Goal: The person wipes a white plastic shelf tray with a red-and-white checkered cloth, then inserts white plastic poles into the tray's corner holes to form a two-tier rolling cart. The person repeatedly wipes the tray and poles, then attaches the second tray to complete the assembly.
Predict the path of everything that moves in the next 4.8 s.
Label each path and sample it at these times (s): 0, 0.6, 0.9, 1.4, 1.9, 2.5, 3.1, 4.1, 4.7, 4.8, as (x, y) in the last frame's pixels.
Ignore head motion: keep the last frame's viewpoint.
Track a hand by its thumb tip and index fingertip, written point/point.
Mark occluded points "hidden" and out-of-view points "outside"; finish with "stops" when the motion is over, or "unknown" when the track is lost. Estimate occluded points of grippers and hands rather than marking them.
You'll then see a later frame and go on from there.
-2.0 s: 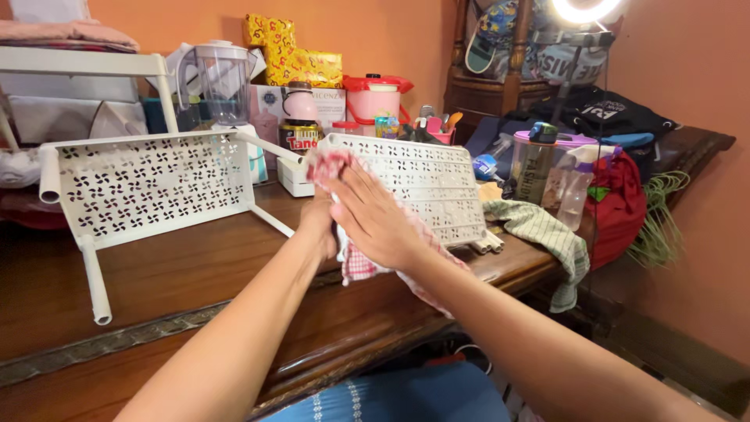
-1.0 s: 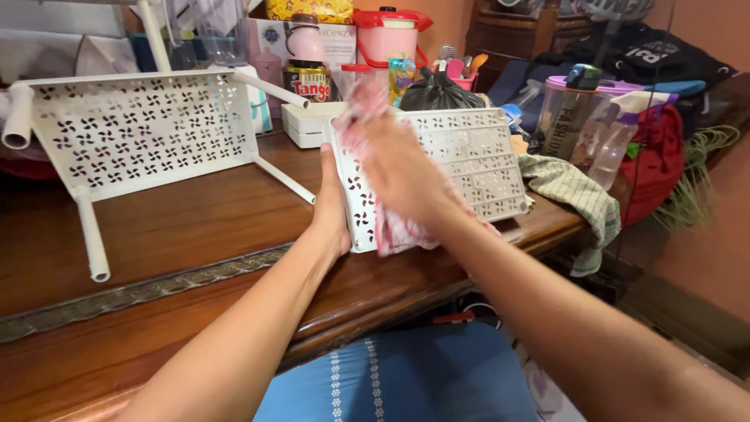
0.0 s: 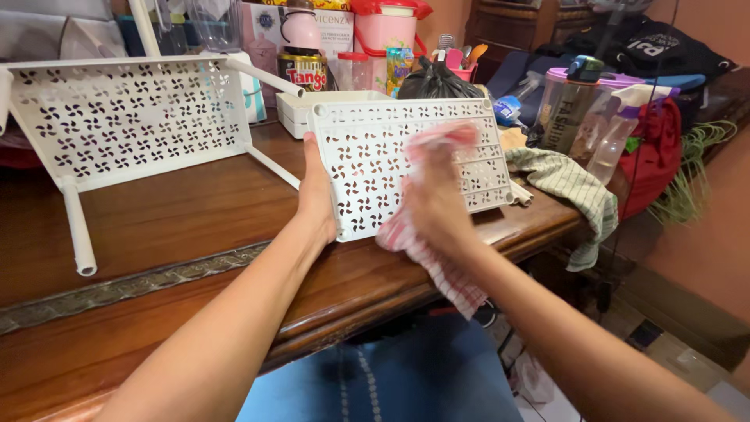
white perforated plastic shelf tray: (412, 164) (428, 165) (419, 166) (414, 165) (415, 160) (269, 143) (259, 221) (199, 181) stops
red-and-white checkered cloth: (434, 217) (395, 205) (434, 212) (476, 230) (416, 222) (447, 234) (393, 220) stops
left hand: (307, 136)/(356, 142) (314, 134)/(358, 141) (311, 135)/(357, 142) (310, 136)/(356, 143) (303, 131)/(354, 136) (84, 156)/(139, 141) (90, 225)/(35, 179) outside (18, 128)/(3, 116) (23, 127)/(5, 115)
right hand: (413, 182)/(426, 143) (389, 190)/(375, 160) (417, 173)/(435, 134) (480, 173)/(501, 155) (399, 206)/(395, 191) (440, 152)/(461, 138) (370, 192)/(355, 147) (308, 108)/(311, 91) (310, 97)/(290, 83) (320, 85)/(283, 81)

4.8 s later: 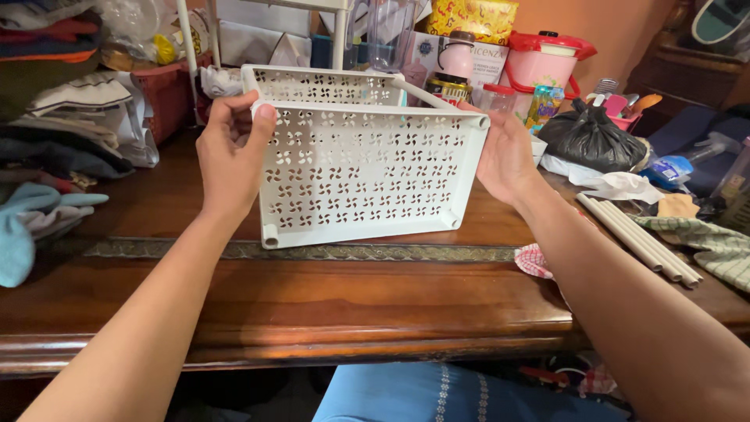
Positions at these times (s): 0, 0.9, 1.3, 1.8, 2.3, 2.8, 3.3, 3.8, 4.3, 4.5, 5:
white perforated plastic shelf tray: (367, 173) (368, 164) (369, 164) (372, 164) (368, 165) (314, 178) (315, 182) (313, 176) (331, 179) (338, 175) (447, 185)
white wheeled cart base with four posts: (326, 91) (331, 83) (335, 82) (337, 80) (338, 81) (321, 92) (341, 95) (344, 94) (359, 102) (329, 94) (388, 134)
left hand: (269, 110)/(258, 99) (273, 106)/(271, 90) (288, 113)/(275, 85) (288, 106)/(280, 95) (295, 82)/(275, 59) (480, 97)/(449, 80) (518, 98)/(492, 82) (527, 97)/(499, 67) (167, 65)/(173, 81) (207, 89)/(236, 97) (344, 78)/(369, 89)
right hand: (490, 109)/(452, 101) (492, 99)/(460, 97) (506, 66)/(461, 104) (502, 68)/(468, 109) (499, 70)/(461, 110) (450, 89)/(432, 82) (468, 75)/(451, 70) (475, 72)/(456, 71) (432, 89)/(440, 105) (356, 102)/(367, 103) (391, 68)/(390, 98)

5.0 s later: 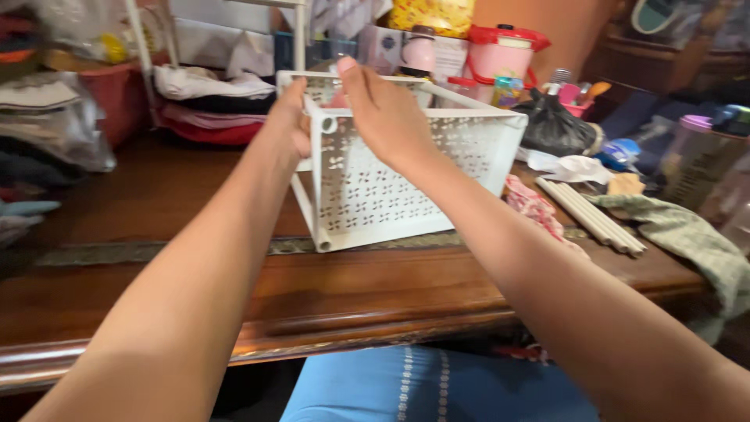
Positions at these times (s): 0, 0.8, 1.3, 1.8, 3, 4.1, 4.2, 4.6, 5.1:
white perforated plastic shelf tray: (412, 176) (439, 185) (444, 175) (480, 87) (521, 104) outside outside outside outside
white wheeled cart base with four posts: (352, 129) (352, 134) (347, 130) (349, 97) (381, 80) (351, 124) (353, 132) (360, 160) (367, 160)
left hand: (305, 76)/(331, 86) (336, 84)/(355, 90) (329, 233)/(341, 220) (397, 159)/(392, 159) (466, 125)/(439, 161) (268, 28)/(281, 58) (255, 14)/(265, 52) outside/(272, 17) (492, 12)/outside
right hand: (350, 63)/(351, 93) (335, 49)/(333, 63) (353, 233)/(372, 226) (464, 96)/(422, 115) (557, 96)/(514, 100) (475, 101)/(487, 82) (474, 90)/(478, 77) (483, 65)/(478, 59) (484, 40)/(474, 41)

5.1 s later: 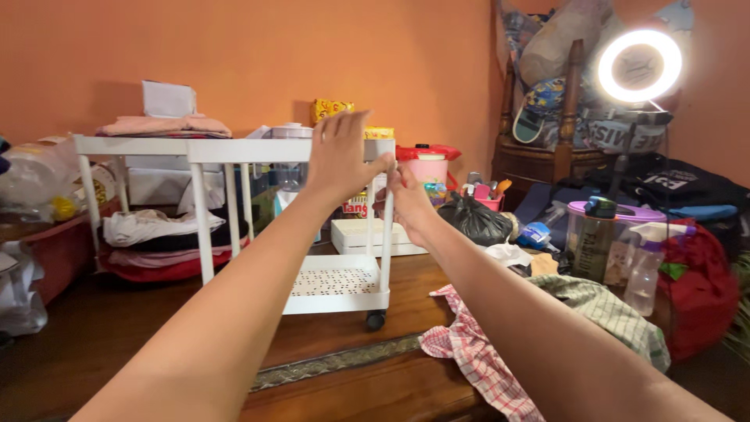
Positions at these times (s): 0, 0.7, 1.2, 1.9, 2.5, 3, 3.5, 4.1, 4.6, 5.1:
white wheeled cart base with four posts: (305, 285) (310, 272) (306, 269) (306, 263) (299, 270) stops
white plastic pole: hidden hidden hidden hidden hidden hidden hidden (510, 287) (517, 282) (485, 172)
left hand: (387, 158)/(366, 113) (395, 161)/(392, 134) (396, 192)/(388, 136) (385, 175)/(371, 116) (193, 125)/(215, 161) (193, 125)/(219, 160) (191, 134)/(202, 166) (382, 223)/(384, 227) (383, 213)/(367, 214) (377, 156)/(349, 168)
right hand: (390, 172)/(383, 173) (393, 168)/(382, 160) (404, 132)/(371, 163) (398, 128)/(371, 168) (396, 130)/(371, 174) (397, 130)/(384, 171) (397, 132)/(387, 171) (502, 285)/(500, 282) (509, 287)/(515, 290) (479, 221)/(482, 228)

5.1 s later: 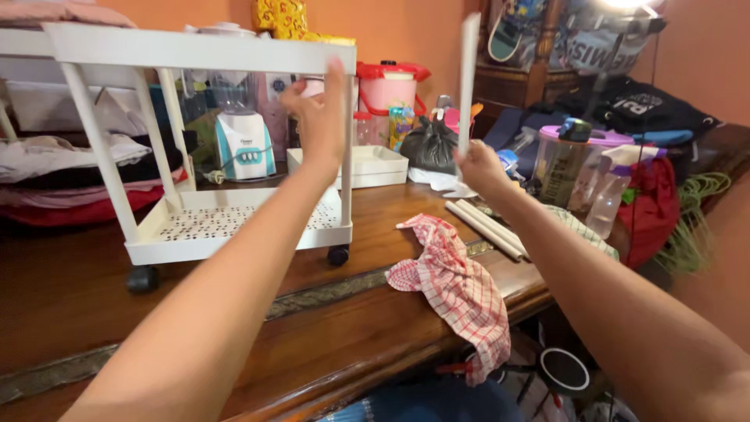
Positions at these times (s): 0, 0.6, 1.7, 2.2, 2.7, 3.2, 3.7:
white perforated plastic shelf tray: (205, 49) (212, 45) (216, 47) (228, 41) (220, 45) stops
white wheeled cart base with four posts: (244, 225) (233, 220) (231, 214) (245, 203) (239, 195) (242, 173) (236, 177)
white plastic pole: (466, 94) outside outside outside outside outside outside
left hand: (335, 68)/(301, 84) (313, 29)/(339, 52) (319, 35)/(341, 60) (339, 37)/(319, 68) (338, 29)/(332, 33) (338, 28)/(334, 11) (347, 27)/(336, 19)
right hand: (453, 153)/(456, 161) outside/(367, 16) (350, 17)/(349, 22) (348, 19)/(359, 21) outside outside outside

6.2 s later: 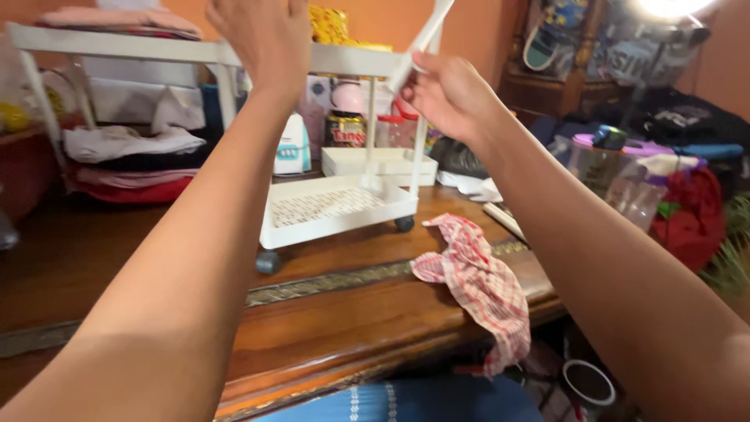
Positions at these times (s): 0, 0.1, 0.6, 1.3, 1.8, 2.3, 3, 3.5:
white perforated plastic shelf tray: (334, 59) (319, 57) (310, 49) (318, 48) (325, 53) (326, 50) (316, 41) (327, 43)
white wheeled cart base with four posts: (332, 209) (324, 206) (311, 196) (312, 196) (318, 202) (318, 197) (315, 186) (311, 184)
white plastic pole: (422, 41) (378, 1) outside outside outside outside outside outside
left hand: outside outside (276, 34)/(232, 7) (240, 21)/(244, 20) (241, 20)/(235, 15) (247, 12)/(248, 18) (268, 24)/(244, 16) (300, 48)/(238, 13)
right hand: (419, 59)/(405, 59) (378, 16)/(366, 24) outside outside outside outside outside outside

